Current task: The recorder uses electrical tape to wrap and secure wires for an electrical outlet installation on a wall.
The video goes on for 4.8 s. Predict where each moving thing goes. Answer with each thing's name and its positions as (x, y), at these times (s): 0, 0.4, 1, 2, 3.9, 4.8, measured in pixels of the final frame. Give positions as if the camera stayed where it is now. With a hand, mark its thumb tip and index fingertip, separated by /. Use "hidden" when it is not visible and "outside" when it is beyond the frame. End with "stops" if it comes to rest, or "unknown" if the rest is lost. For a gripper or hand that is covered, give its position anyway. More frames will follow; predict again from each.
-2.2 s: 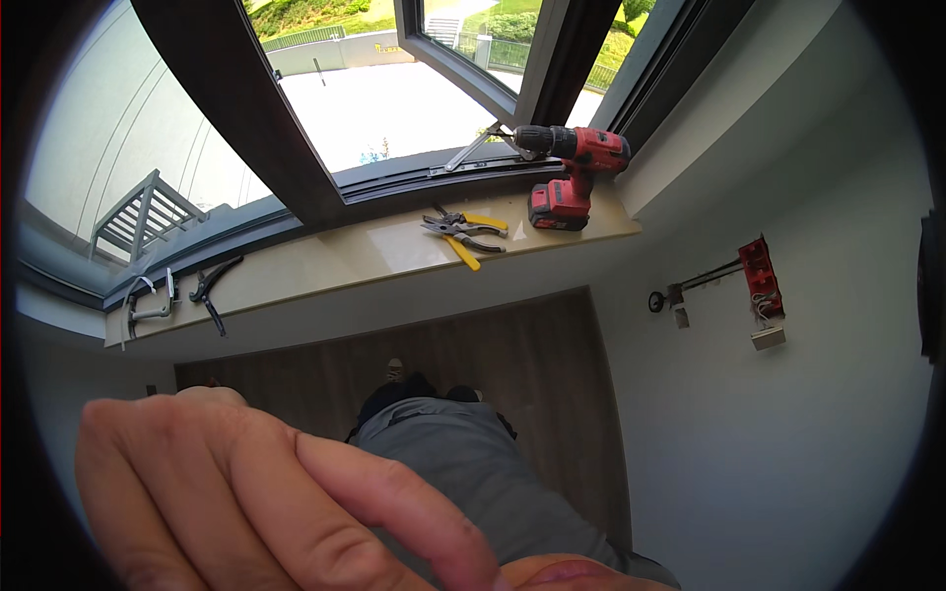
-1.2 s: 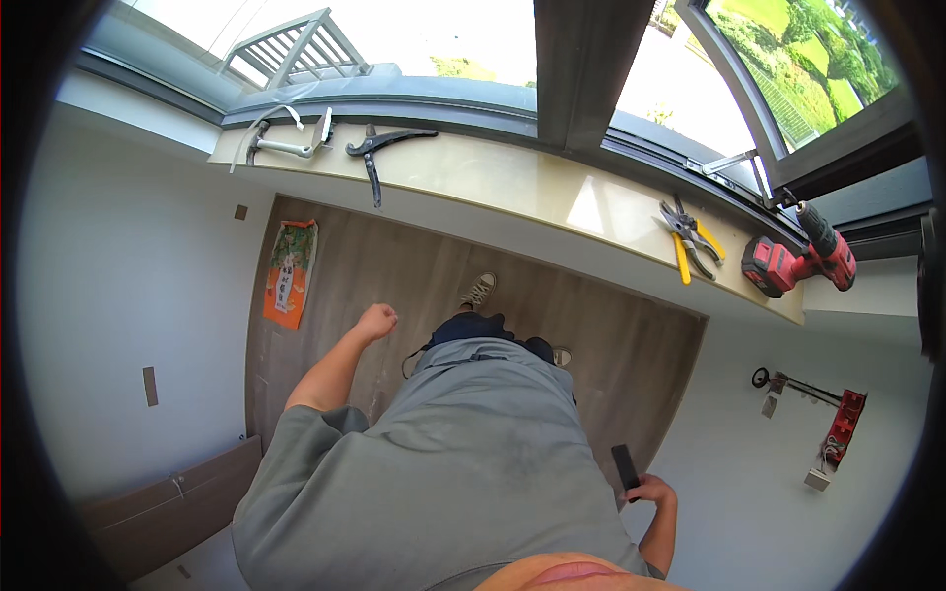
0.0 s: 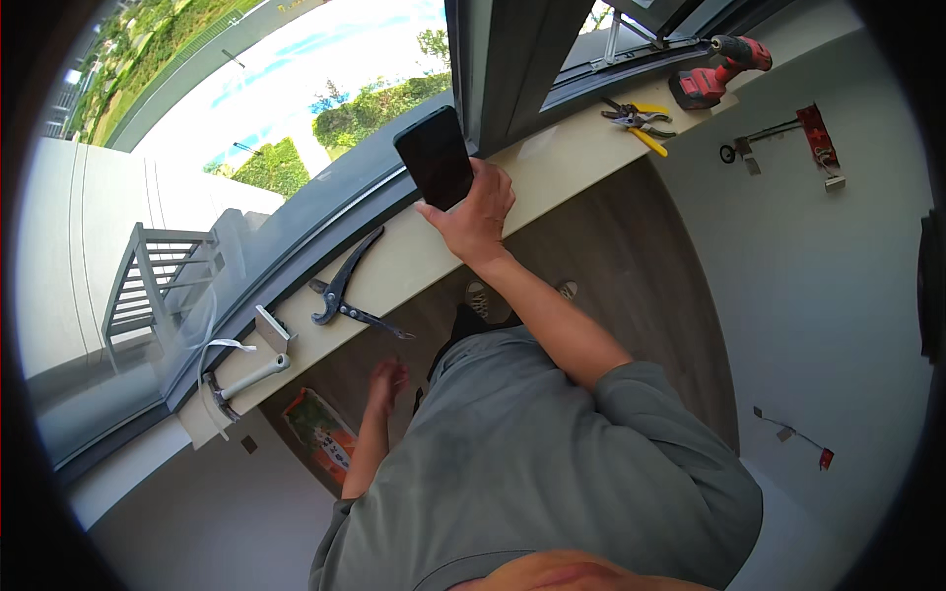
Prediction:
black smartphone: (438, 160) (432, 163) (455, 193) (413, 171) (422, 182) (418, 170)
left hand: (395, 361)/(400, 359) (394, 355)/(399, 352) (404, 359)/(408, 357) (413, 379)/(416, 376) (408, 354)/(417, 353) (432, 371)/(434, 374)
right hand: (425, 206)/(471, 158) (421, 205)/(468, 153) (498, 184)/(481, 133) (473, 190)/(432, 195) (424, 164)/(396, 178) (513, 269)/(486, 263)

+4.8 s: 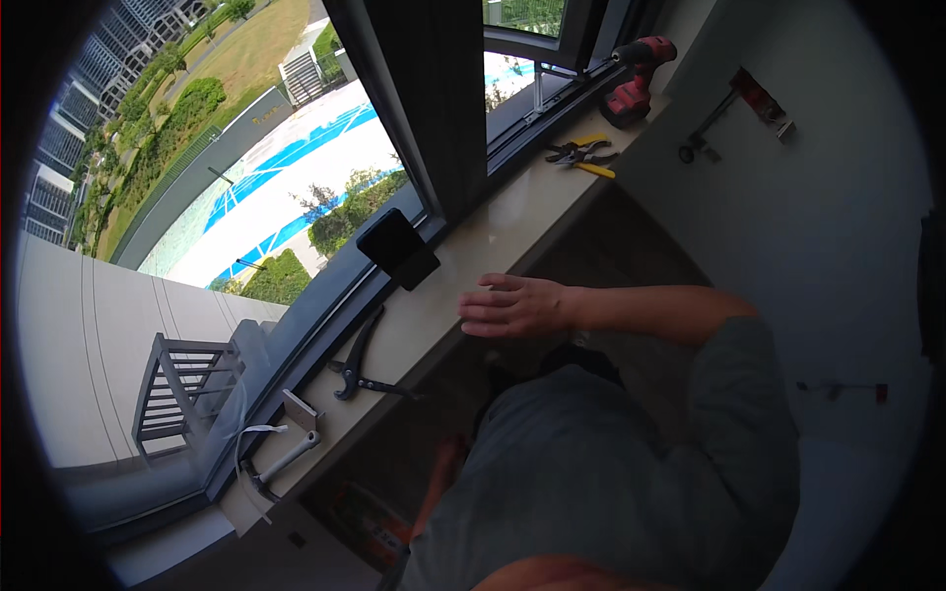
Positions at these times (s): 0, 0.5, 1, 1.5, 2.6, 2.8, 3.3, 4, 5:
left hand: (464, 441)/(467, 444) (474, 388)/(469, 387) (553, 329)/(536, 346) (576, 318)/(570, 311) (628, 362)/(624, 356) (628, 372)/(623, 379) (569, 354)/(568, 359) (422, 405)/(419, 398) (488, 384)/(493, 390)
right hand: (500, 320)/(473, 321) (646, 449)/(651, 447) (668, 399)/(668, 392) (693, 354)/(697, 341) (741, 344)/(739, 350) (731, 323)/(729, 324) (715, 166)/(700, 166) (633, 201)/(628, 203) (655, 414)/(654, 412)

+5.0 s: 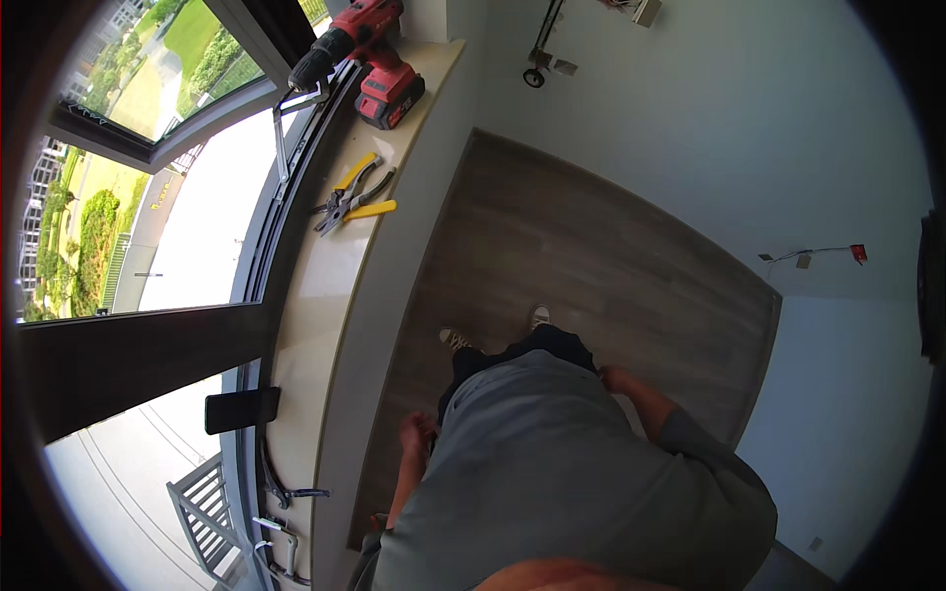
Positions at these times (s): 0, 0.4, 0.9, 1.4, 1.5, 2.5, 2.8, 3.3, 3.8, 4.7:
roll of black electrical tape: (532, 78) (532, 78) (532, 78) (532, 78) (532, 78) (510, 74) (527, 62) (535, 76) (532, 82) (520, 87)
left hand: (412, 415)/(422, 416) (449, 406)/(450, 408) (480, 239)/(482, 249) (513, 75)/(511, 76) (511, 73)/(508, 72) (502, 75)/(493, 75) (511, 67)/(513, 60) (516, 68)/(516, 79) (514, 75)/(507, 80) (512, 75)/(503, 78)
right hand: (596, 380)/(595, 375) (610, 364)/(609, 366) (601, 303)/(602, 303) (535, 123)/(538, 120) (521, 103)/(533, 96) (500, 85)/(494, 85) (521, 82)/(527, 78) (526, 85)/(533, 84) (528, 79)/(510, 89) (513, 78)/(504, 81)

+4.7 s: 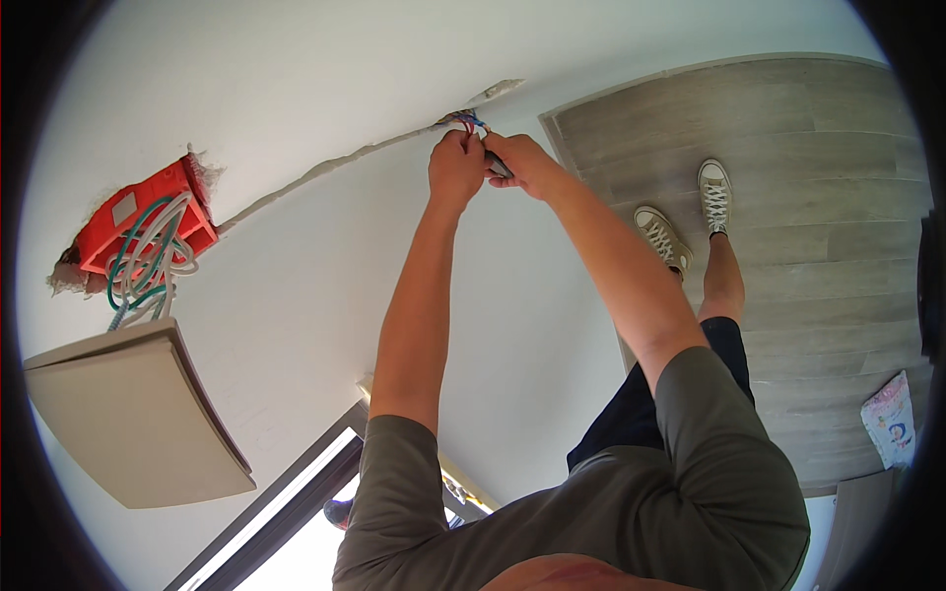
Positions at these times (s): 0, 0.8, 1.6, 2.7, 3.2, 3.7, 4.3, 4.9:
roll of black electrical tape: (498, 164) (672, 179) (700, 152) (543, 186) (549, 176) (499, 143) (473, 147) (473, 151)
left hand: (474, 133)/(474, 145) (471, 140)/(474, 139) (472, 120)/(466, 141) (570, 159)/(549, 150) (574, 166)/(552, 150) (516, 143)/(521, 114) (521, 154)/(498, 132) (482, 123)/(494, 115)
right hand: (481, 139)/(477, 156) (669, 157)/(660, 177) (709, 109)/(704, 146) (573, 156)/(554, 144) (571, 131)/(565, 129) (514, 130)/(487, 126) (489, 128)/(471, 137) (486, 125)/(469, 129)

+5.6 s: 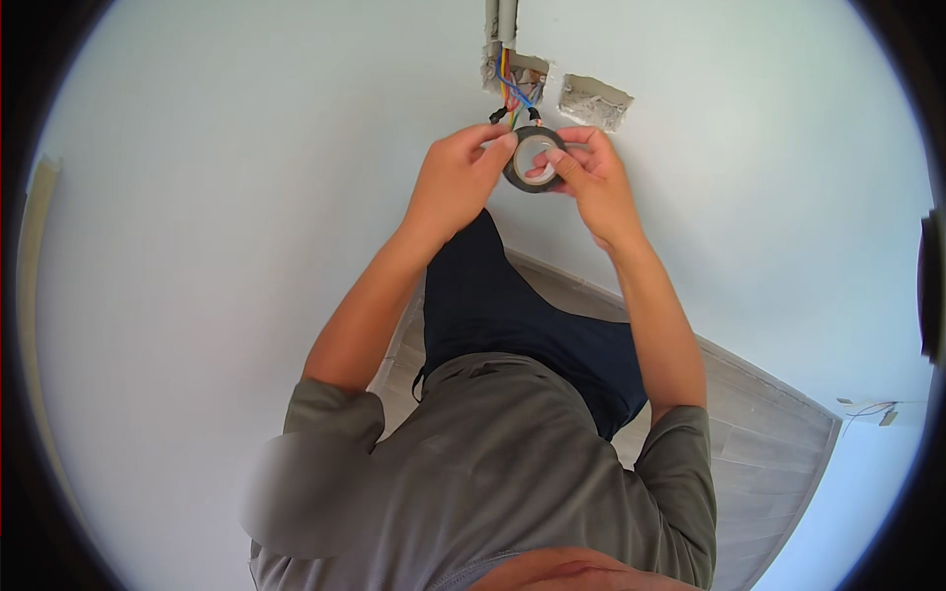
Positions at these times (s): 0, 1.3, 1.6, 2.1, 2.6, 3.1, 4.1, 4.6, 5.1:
roll of black electrical tape: (534, 158) (527, 94) (570, 104) (522, 157) (571, 106) (556, 158) (531, 96) (559, 148) (491, 142)
left hand: (519, 143)/(512, 154) (529, 110)/(555, 101) (525, 102)/(540, 102) (524, 111)/(545, 119) (523, 114)/(536, 117) (539, 130)/(524, 123) (518, 118)/(547, 112) (525, 116)/(523, 120) (492, 150)/(480, 147)
right hand: (552, 152)/(555, 139) (546, 106)/(538, 86) (582, 117)/(597, 98) (528, 183)/(549, 199) (585, 122)/(590, 102) (535, 173)/(545, 177) (563, 102)/(558, 78) (542, 167)/(573, 161) (486, 176)/(486, 204)

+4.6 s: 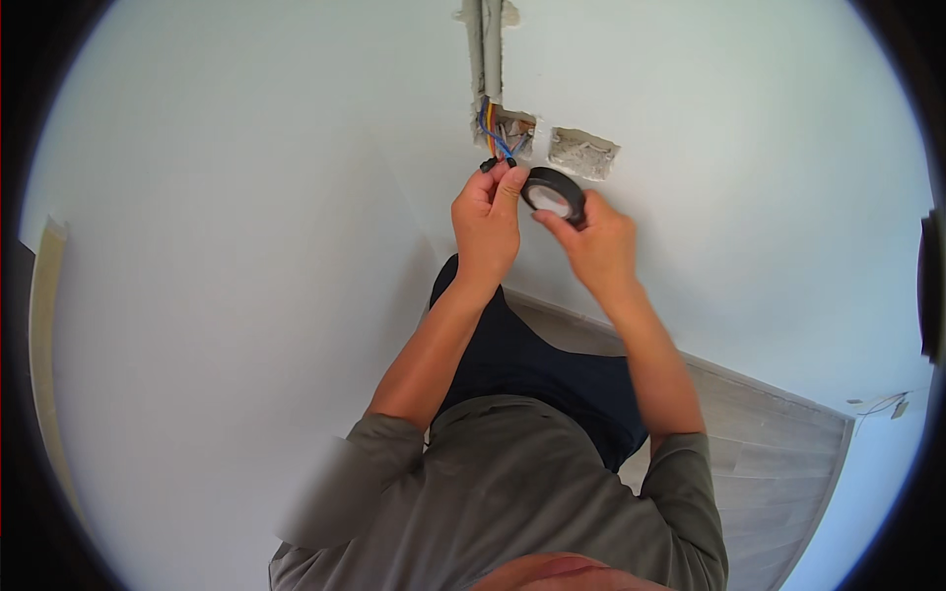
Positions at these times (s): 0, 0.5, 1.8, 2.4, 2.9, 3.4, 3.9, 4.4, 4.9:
roll of black electrical tape: (553, 197) (487, 197) (539, 191) (498, 181) (479, 164) (507, 169) (536, 169) (557, 193) (505, 209)
left hand: (518, 169)/(516, 171) (488, 206)/(476, 202) (509, 174)/(506, 197) (495, 186)/(501, 173) (492, 156)/(477, 125) (520, 172)/(537, 161) (524, 173)/(532, 178) (504, 167)/(530, 167) (482, 196)/(517, 196)
right hand: (538, 217)/(567, 208) (483, 231)/(485, 258) (529, 209)/(543, 211) (491, 189)/(467, 236) (510, 159)/(485, 127) (545, 168)/(522, 145) (568, 182)/(565, 167) (552, 219)/(574, 212) (538, 215)/(544, 237)

